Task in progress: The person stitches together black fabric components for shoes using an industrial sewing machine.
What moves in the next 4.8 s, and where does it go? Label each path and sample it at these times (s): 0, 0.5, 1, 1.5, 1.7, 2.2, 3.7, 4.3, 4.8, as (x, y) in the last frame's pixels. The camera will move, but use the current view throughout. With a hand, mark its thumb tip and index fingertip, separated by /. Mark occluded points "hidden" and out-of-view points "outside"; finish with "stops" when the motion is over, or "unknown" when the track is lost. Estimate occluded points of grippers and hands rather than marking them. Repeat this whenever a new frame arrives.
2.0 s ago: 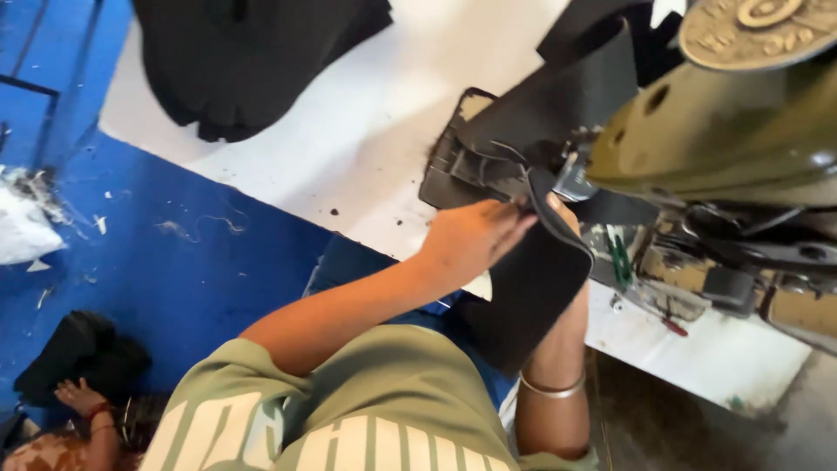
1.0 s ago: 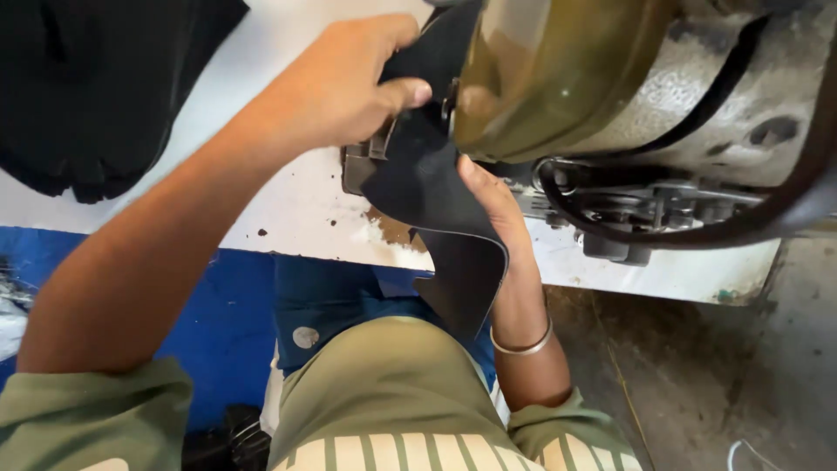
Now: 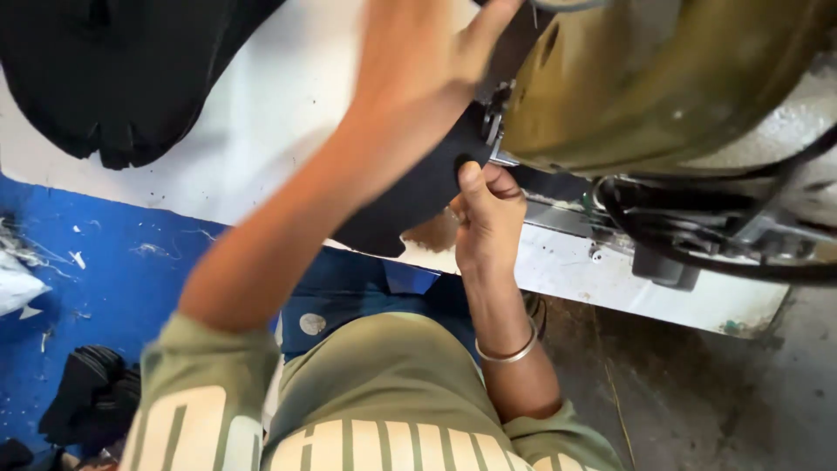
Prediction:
black fabric shoe upper: (425, 170) (425, 157) (424, 143) (442, 112) (432, 110) stops
black fabric shoe upper: (120, 68) (120, 68) (120, 68) (120, 68) (120, 68) (120, 68) (330, 201) (348, 220) (352, 271)
right hand: (472, 168)/(472, 183) (469, 178)/(463, 161) (477, 169)/(472, 180) (754, 275)/(798, 309) (800, 283)/outside (576, 72)/(594, 57) (438, 226)/(476, 185) (421, 256)/(427, 231) (444, 280)/(445, 256)

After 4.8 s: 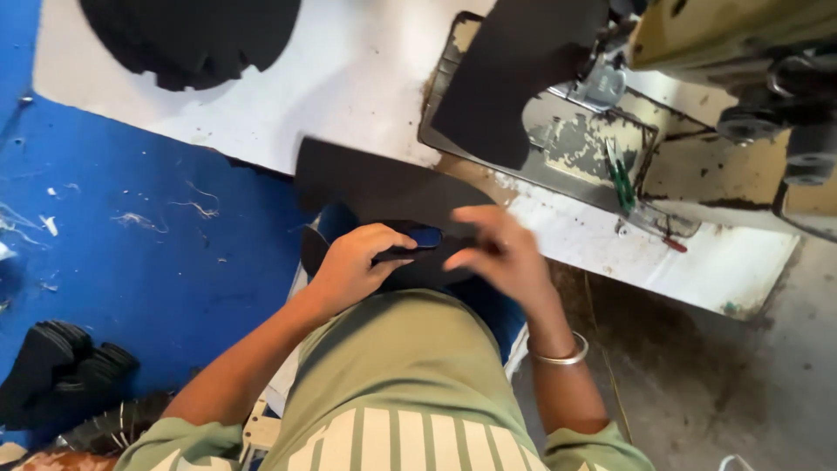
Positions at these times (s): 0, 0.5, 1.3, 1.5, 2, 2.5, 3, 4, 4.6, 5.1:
black fabric shoe upper: (392, 216) (394, 230) (403, 227) (402, 230) (409, 235) (441, 258) (477, 141) (466, 100) (481, 76) (497, 104)
left hand: (405, 265)/(409, 246) (412, 272)/(419, 256) (418, 268)/(411, 260) (407, 255)/(391, 246) (422, 283)/(419, 262) (450, 284)/(446, 275) (573, 101)/(568, 47) outside (525, 124)/(537, 92) (527, 117)/(530, 114)
right hand: (478, 238)/(483, 212) (433, 271)/(433, 249) (438, 267)/(439, 255) (435, 256)/(437, 250) (437, 257)/(455, 250) (467, 283)/(466, 273) (557, 151)/(552, 114) (567, 63)/(589, 93) (524, 182)/(544, 135) (535, 177)/(549, 155)

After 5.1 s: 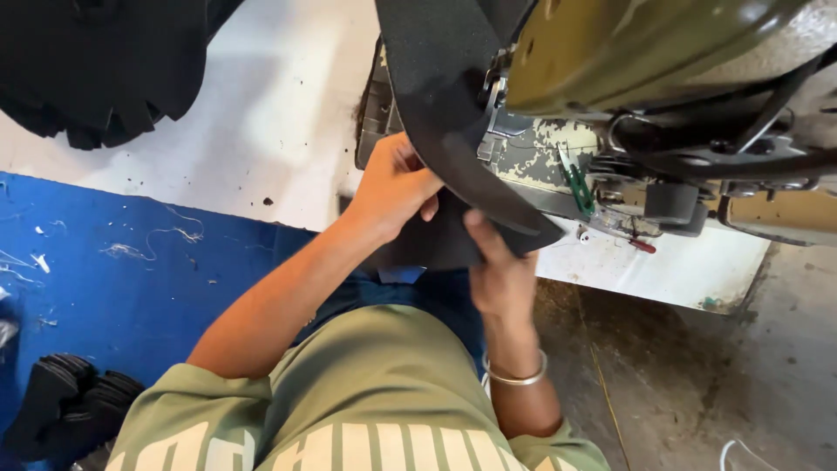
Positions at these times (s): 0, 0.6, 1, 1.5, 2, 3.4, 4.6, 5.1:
black fabric shoe upper: (445, 137) (445, 147) (430, 127) (433, 138) (437, 125) (473, 169) (463, 148) (442, 128)
left hand: (459, 162)/(461, 159) (442, 169)/(439, 178) (435, 145)/(462, 151) (447, 169)/(450, 144) (452, 128)/(434, 79) (450, 157)/(458, 179) (472, 43)/outside unknown
right hand: (475, 216)/(489, 191) (500, 224)/(511, 186) (504, 247)/(474, 196) (476, 220)/(453, 192) (500, 186)/(454, 158) (514, 212)/(504, 196) (503, 130)/(468, 126) (490, 135)/(471, 148)

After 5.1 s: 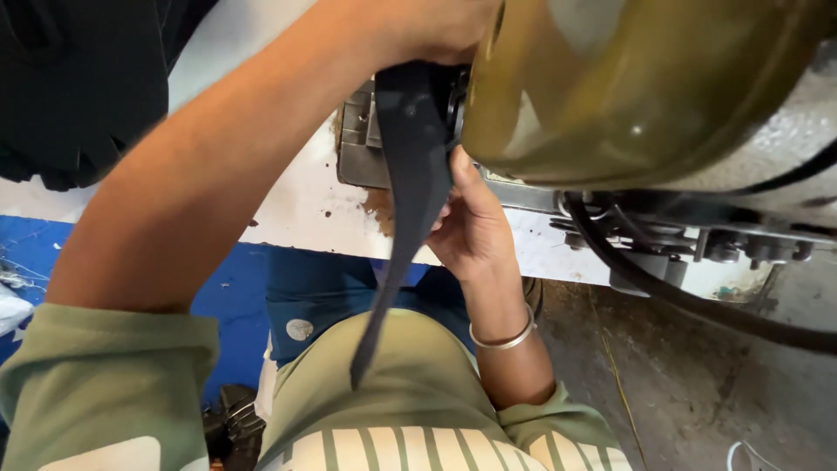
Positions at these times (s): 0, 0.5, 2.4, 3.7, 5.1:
black fabric shoe upper: (416, 150) (391, 205) (420, 103) stops
black fabric shoe upper: (79, 81) (79, 81) (79, 81) (340, 228) (348, 287)
right hand: (466, 156)/(448, 168) (466, 157)/(468, 187) outside/(835, 280) (399, 250)/(401, 233) (389, 317)/(390, 307)

